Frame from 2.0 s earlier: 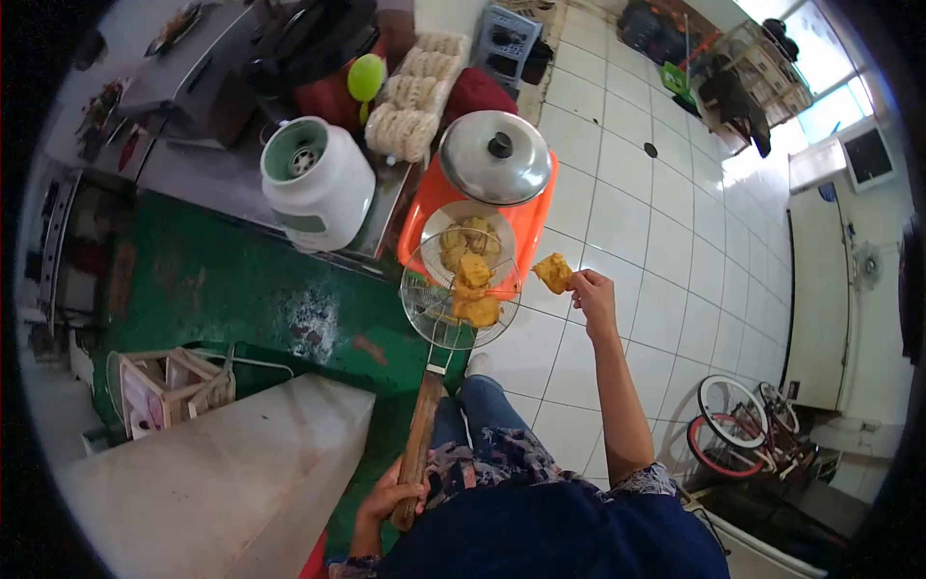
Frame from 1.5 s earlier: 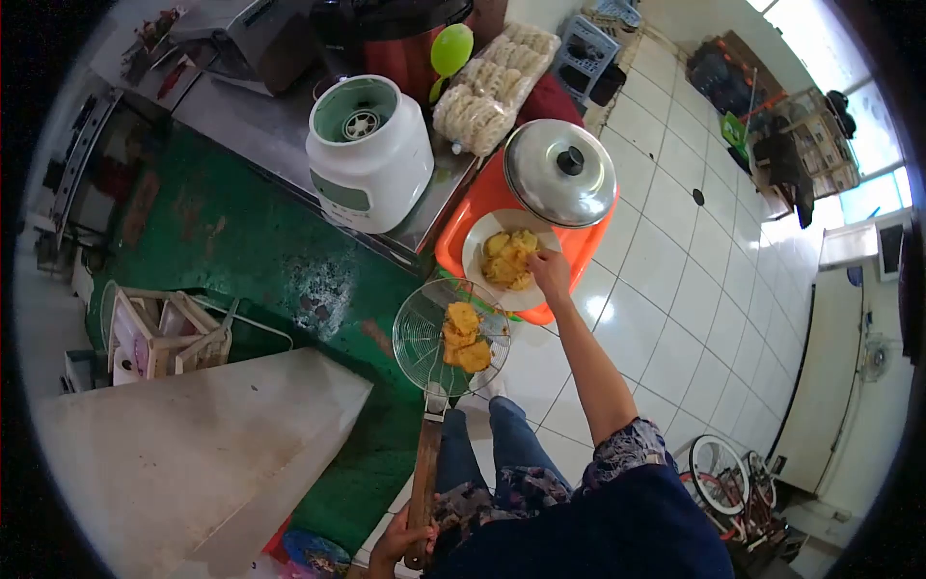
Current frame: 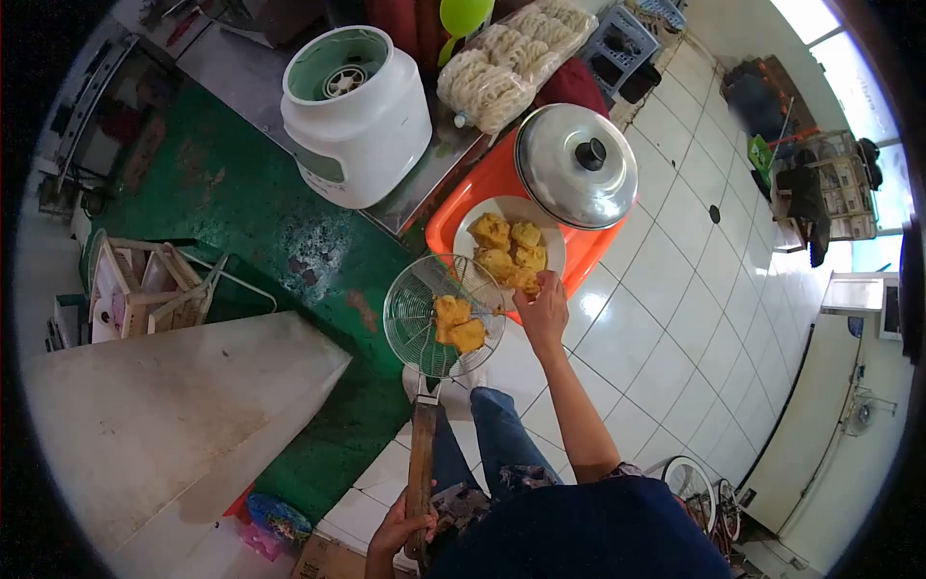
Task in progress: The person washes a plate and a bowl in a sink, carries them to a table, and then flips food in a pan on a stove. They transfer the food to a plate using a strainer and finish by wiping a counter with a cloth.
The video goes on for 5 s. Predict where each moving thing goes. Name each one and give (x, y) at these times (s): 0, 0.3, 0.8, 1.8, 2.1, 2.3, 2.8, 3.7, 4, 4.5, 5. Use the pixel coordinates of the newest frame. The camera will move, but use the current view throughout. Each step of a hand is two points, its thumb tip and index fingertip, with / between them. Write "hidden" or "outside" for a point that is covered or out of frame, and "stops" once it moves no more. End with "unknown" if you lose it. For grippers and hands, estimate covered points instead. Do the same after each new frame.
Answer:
wire strainer with wooden handle: (434, 356) (433, 356) (437, 360) (435, 354) (434, 349) (436, 348) (433, 348) (444, 350) (441, 354) (406, 359) (373, 365)
golden fried tofu piece: (451, 308) (452, 309) (449, 309) (523, 245) stops
golden fried tofu piece: (467, 336) (467, 335) (468, 333) (470, 330) (471, 327) (467, 326) (537, 274) (544, 254) stops
golden fried tofu piece: (444, 331) (444, 331) (447, 334) (448, 321) (450, 320) (450, 318) (448, 317) (454, 320) (452, 326) (495, 277) (494, 277)
left hand: (435, 514)/(430, 480) (435, 515)/(431, 480) (438, 519)/(433, 483) (437, 514)/(432, 479) (440, 512)/(434, 477) (440, 511)/(435, 477) (438, 511)/(432, 474) (446, 511)/(440, 477) (445, 515)/(439, 479) (427, 517)/(421, 482) (418, 524)/(410, 487)
right hand: (520, 286)/(541, 271) (511, 291)/(527, 277) (455, 320)/(459, 312) (541, 244)/(542, 244) (492, 301)/(497, 288) (468, 335)/(472, 302) (525, 281)/(552, 260) (459, 327)/(459, 305) (453, 336)/(452, 307) (491, 284)/(502, 258) (531, 346)/(537, 331)

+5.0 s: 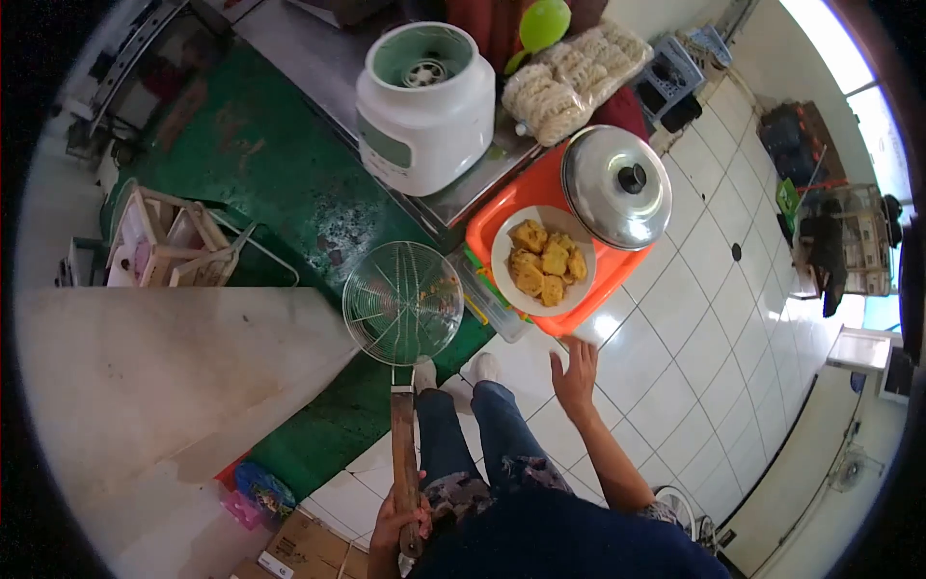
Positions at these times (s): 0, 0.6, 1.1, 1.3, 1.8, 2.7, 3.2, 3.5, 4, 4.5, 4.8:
wire strainer with wooden handle: (402, 347) (230, 241) (159, 166) (149, 141) (127, 97) hidden hidden (92, 69) stops
left hand: (423, 508)/(420, 471) (257, 365)/(258, 329) (144, 198)/(157, 189) (139, 151)/(147, 147) (123, 87)/(127, 89) unknown
right hand: (554, 351)/(563, 336) (353, 334)/(353, 328) (273, 197)/(279, 197) (261, 157)/(268, 157) (170, 93)/(174, 93) (158, 40)/(161, 40) (170, 48)/(172, 48) (168, 45)/(172, 44) (166, 44)/(169, 43) (177, 73)/(180, 74) (178, 61)/(179, 60)

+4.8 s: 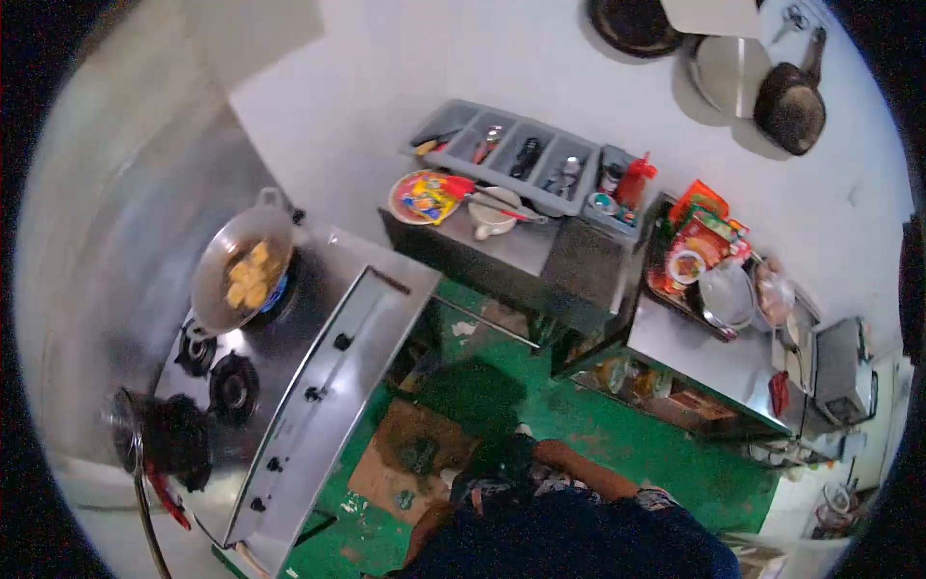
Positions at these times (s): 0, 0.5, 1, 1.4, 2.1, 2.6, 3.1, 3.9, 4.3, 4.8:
dark grey cloth: (587, 266) (585, 263) (533, 308) (596, 329) (673, 388) (747, 352) (673, 358) (678, 358) (746, 411) (795, 417)
left hand: (447, 499)/(447, 490) (565, 282)/(566, 273) (572, 328)/(575, 320) (636, 355)/(623, 363) (709, 340)/(708, 345) (670, 359)/(672, 345) (660, 353)/(662, 337) (689, 369)/(687, 363) (745, 377)/(744, 374) (779, 392)/(784, 389)
right hand: (535, 453)/(531, 449) (584, 257)/(595, 245) (576, 285)/(580, 281) (639, 317)/(632, 312) (718, 379)/(708, 384) (759, 341)/(766, 338) (684, 354)/(692, 344) (693, 360)/(700, 347) (760, 408)/(763, 401) (804, 410)/(809, 405)

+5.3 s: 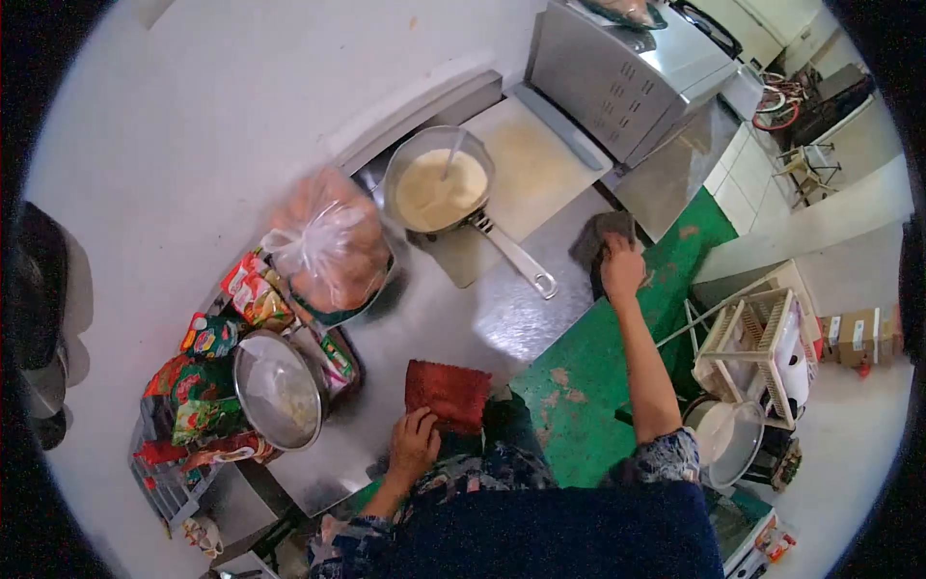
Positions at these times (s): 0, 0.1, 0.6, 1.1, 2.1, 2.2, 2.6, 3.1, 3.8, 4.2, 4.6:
dark grey cloth: (606, 249) (577, 260) (513, 310) (431, 339) (673, 184) (647, 203) (579, 239) (409, 324) (358, 458) (316, 492) (473, 358)
red cloth: (447, 395) (433, 406) (431, 414) (422, 426) (478, 402) (476, 405) (452, 424) (440, 509) (422, 572) (427, 576) (406, 573)
left hand: (436, 427)/(433, 412) (425, 438)/(419, 424) (402, 425)/(388, 416) (392, 432)/(384, 419) (470, 387)/(466, 395) (457, 394)/(453, 400) (432, 427)/(407, 435) (419, 514)/(408, 508) outside/(402, 577) outside (396, 578)/(388, 574)
right hand: (601, 259)/(597, 244) (572, 275)/(568, 259) (515, 321)/(508, 303) (431, 348)/(419, 326) (667, 188)/(668, 172) (646, 211)/(643, 197) (569, 262)/(556, 245) (399, 335)/(387, 315) (368, 468)/(346, 467) (329, 500)/(310, 501) (454, 370)/(443, 352)

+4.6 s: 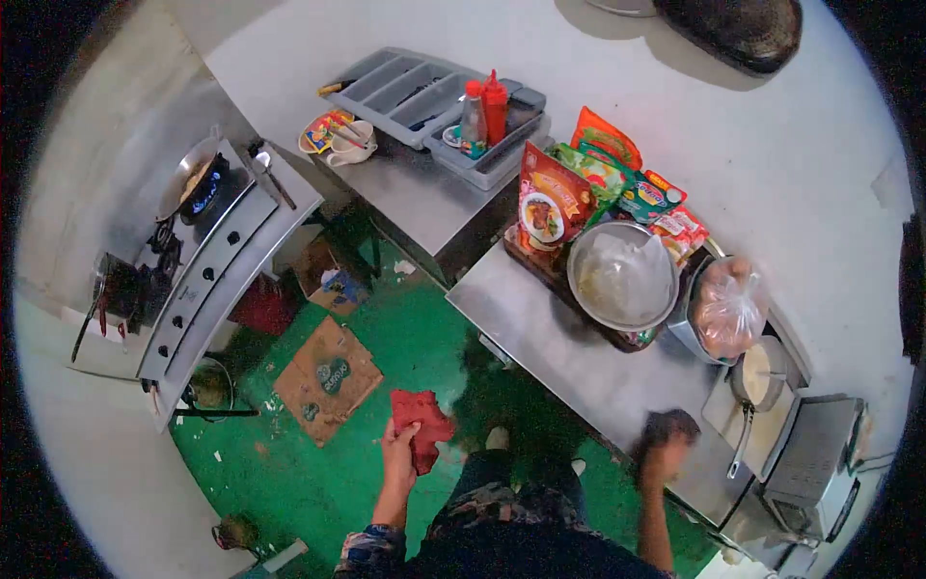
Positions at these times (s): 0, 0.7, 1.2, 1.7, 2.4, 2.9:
dark grey cloth: (667, 440) (701, 493) (678, 503) (586, 464) (377, 332) (407, 208)
red cloth: (421, 427) (550, 459) (587, 509) (430, 527) (297, 449) (280, 336)
left hand: (418, 420)/(411, 406) (553, 450)/(548, 432) (586, 502)/(580, 486) (412, 525)/(407, 510) (282, 443)/(285, 432) (269, 329)/(275, 324)
right hand: (652, 428)/(664, 415) (695, 496)/(707, 485) (706, 498)/(687, 483) (622, 447)/(598, 433) (399, 302)/(403, 297) (393, 230)/(395, 206)

